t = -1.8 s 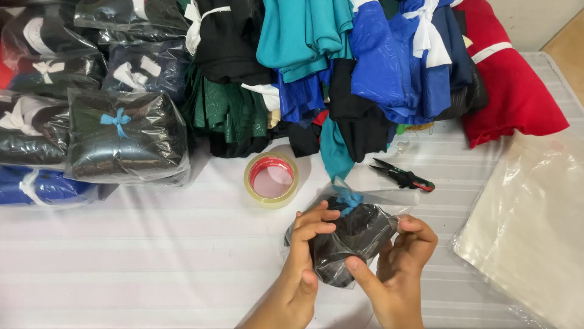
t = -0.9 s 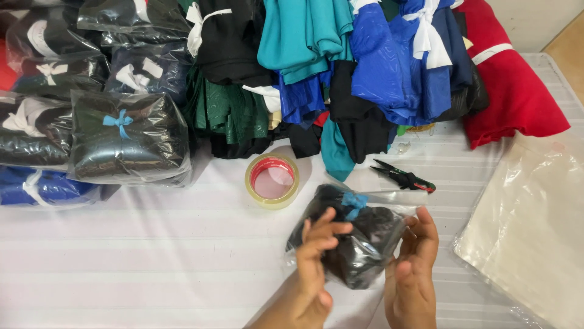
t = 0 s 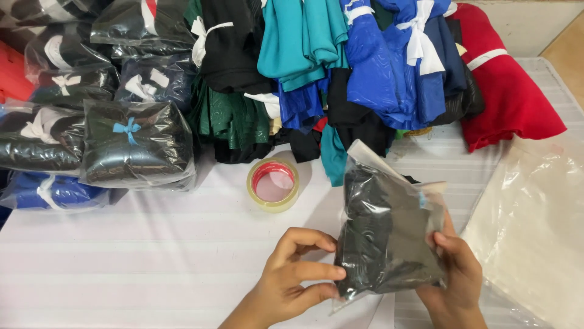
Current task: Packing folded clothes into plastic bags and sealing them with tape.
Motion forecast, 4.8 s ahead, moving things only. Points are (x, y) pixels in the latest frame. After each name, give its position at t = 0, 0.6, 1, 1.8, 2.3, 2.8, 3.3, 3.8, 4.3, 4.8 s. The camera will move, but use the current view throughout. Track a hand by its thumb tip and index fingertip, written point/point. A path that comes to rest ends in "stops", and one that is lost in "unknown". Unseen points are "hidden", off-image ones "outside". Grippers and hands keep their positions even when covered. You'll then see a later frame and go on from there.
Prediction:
black garment with blue ribbon in clear plastic bag: (391, 230) (349, 218) (347, 220) (351, 227) (358, 231) (358, 237) (361, 239) (366, 249) (369, 263) (349, 260)
left hand: (335, 291)/(340, 274) (325, 259)/(330, 264) (332, 263)/(337, 263) (358, 287)/(358, 282) (364, 285)/(361, 271) (350, 301)/(350, 295) (356, 297)/(357, 299) (370, 305)/(370, 261) (372, 305)/(379, 274) (350, 305)/(356, 271)
right hand: (436, 236)/(423, 199) (390, 222)/(402, 175) (354, 292)/(347, 247) (369, 287)/(374, 284) (371, 296)/(381, 287) (373, 311)/(373, 291) (375, 307)/(383, 304) (379, 303)/(403, 324) (424, 279)/(439, 260) (363, 199)/(347, 201)

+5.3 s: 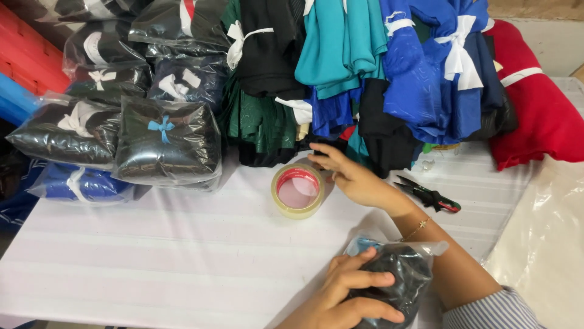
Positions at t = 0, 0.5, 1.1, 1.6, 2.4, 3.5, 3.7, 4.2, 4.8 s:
clear tape roll with red core: (297, 190) (292, 216) (291, 218) (291, 217) (291, 219) (297, 222) stops
left hand: outside/(398, 313) outside/(398, 316) outside/(401, 321) outside/(404, 321) outside/(402, 324) (390, 306)/(402, 287) (392, 311)/(399, 282) (388, 310)/(386, 272) (388, 312)/(391, 276)
right hand: (339, 178)/(311, 146) (339, 217)/(314, 196) (303, 223)/(306, 223) (303, 211)/(308, 214) (302, 219)/(305, 220) (472, 234)/(486, 220) (434, 285)/(460, 291) (398, 316)/(401, 318) (393, 317)/(394, 311)

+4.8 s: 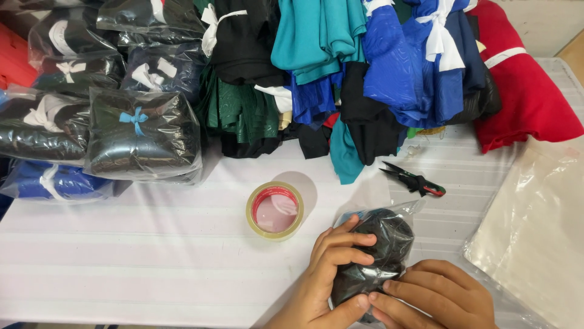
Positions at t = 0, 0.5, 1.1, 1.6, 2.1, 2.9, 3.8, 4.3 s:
left hand: (366, 297)/(370, 261) (364, 300)/(367, 260) (370, 300)/(368, 257) (367, 301)/(363, 252) (371, 301)/(368, 254) (377, 304)/(375, 256) (372, 298)/(370, 248) (379, 307)/(371, 250)
right hand: (374, 301)/(375, 296) (381, 301)/(367, 298) (388, 304)/(370, 292) (374, 288)/(371, 272) (377, 283)/(378, 274) (381, 278)/(379, 271) (392, 263)/(407, 225) (401, 264)/(425, 208)

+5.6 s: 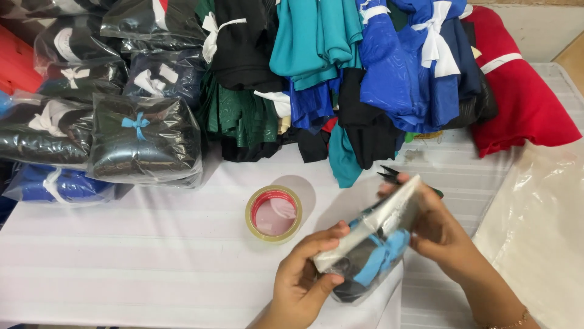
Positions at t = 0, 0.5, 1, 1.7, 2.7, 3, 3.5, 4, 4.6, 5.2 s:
black garment with blue ribbon in clear plastic bag: (370, 247) (384, 244) (386, 245) (391, 245) (386, 245) (385, 243) (382, 242) stops
left hand: (337, 275)/(336, 244) (368, 281)/(366, 237) (360, 285)/(365, 278) (377, 294)/(386, 272) (385, 299)/(381, 271) (381, 284)/(387, 279) (376, 278)/(381, 283) (382, 287)/(384, 294) (378, 282)/(387, 290) (393, 296)/(391, 302)
right hand: (402, 236)/(399, 176) (374, 283)/(373, 239) (383, 297)/(390, 230) (396, 292)/(387, 264) (395, 279)/(384, 270) (397, 282)/(388, 275) (393, 289)/(385, 268) (394, 281)/(387, 278) (393, 286)/(393, 299) (402, 293)/(402, 310)

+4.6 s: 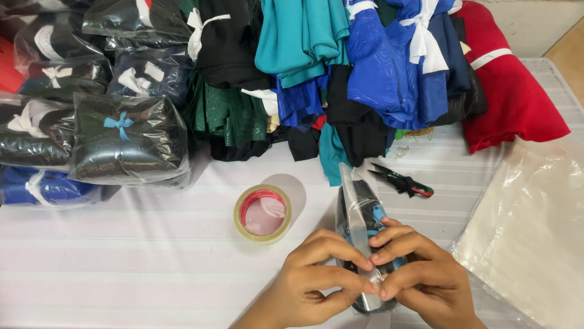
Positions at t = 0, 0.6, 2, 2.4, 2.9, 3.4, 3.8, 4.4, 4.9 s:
black garment with blue ribbon in clear plastic bag: (367, 239) (368, 239) (366, 239) (361, 239) (353, 236) (352, 235) stops
clear tape roll with red core: (262, 214) (262, 214) (262, 214) (262, 214) (258, 213) (258, 213) (260, 214) (260, 215) (260, 234)
left hand: (366, 281)/(375, 290) (381, 295)/(378, 301) (382, 305)/(378, 274) (380, 303)/(372, 272) (366, 304)/(362, 277) (365, 304)/(358, 275) (368, 302)/(361, 271) (369, 300)/(357, 273) (367, 303)/(357, 273)
right hand: (382, 285)/(382, 298) (391, 292)/(390, 309) (458, 293)/(427, 212) (344, 210)/(331, 204) (259, 226)/(258, 216) (262, 213)/(265, 215) (267, 204)/(271, 210) (273, 201)/(276, 206) (259, 199)/(260, 202)

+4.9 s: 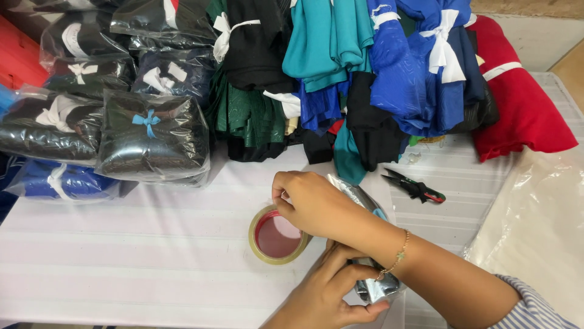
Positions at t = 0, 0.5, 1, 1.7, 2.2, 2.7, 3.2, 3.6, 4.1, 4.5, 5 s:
black garment with blue ribbon in clear plastic bag: (369, 236) (324, 201) (330, 181) (333, 176) (332, 175) stops
clear tape roll with red core: (278, 234) (269, 216) stops
left hand: (387, 303)/(378, 274) (348, 249)/(340, 226) (357, 225)/(358, 206) (353, 225)/(354, 231) (351, 223)/(352, 227) (351, 223)/(353, 229) (351, 225)/(354, 229) (351, 225)/(354, 229) (351, 224)/(354, 229) (351, 223)/(352, 223) (348, 221)/(349, 227)
right hand: (279, 199)/(279, 203) (350, 183)/(336, 181) (438, 216)/(422, 221) (387, 231)/(388, 230) (395, 244)/(398, 239) (396, 242)/(390, 229) (381, 244)/(369, 230) (389, 241)/(363, 231) (376, 241)/(366, 238) (363, 231)/(356, 229) (375, 237)/(370, 231)

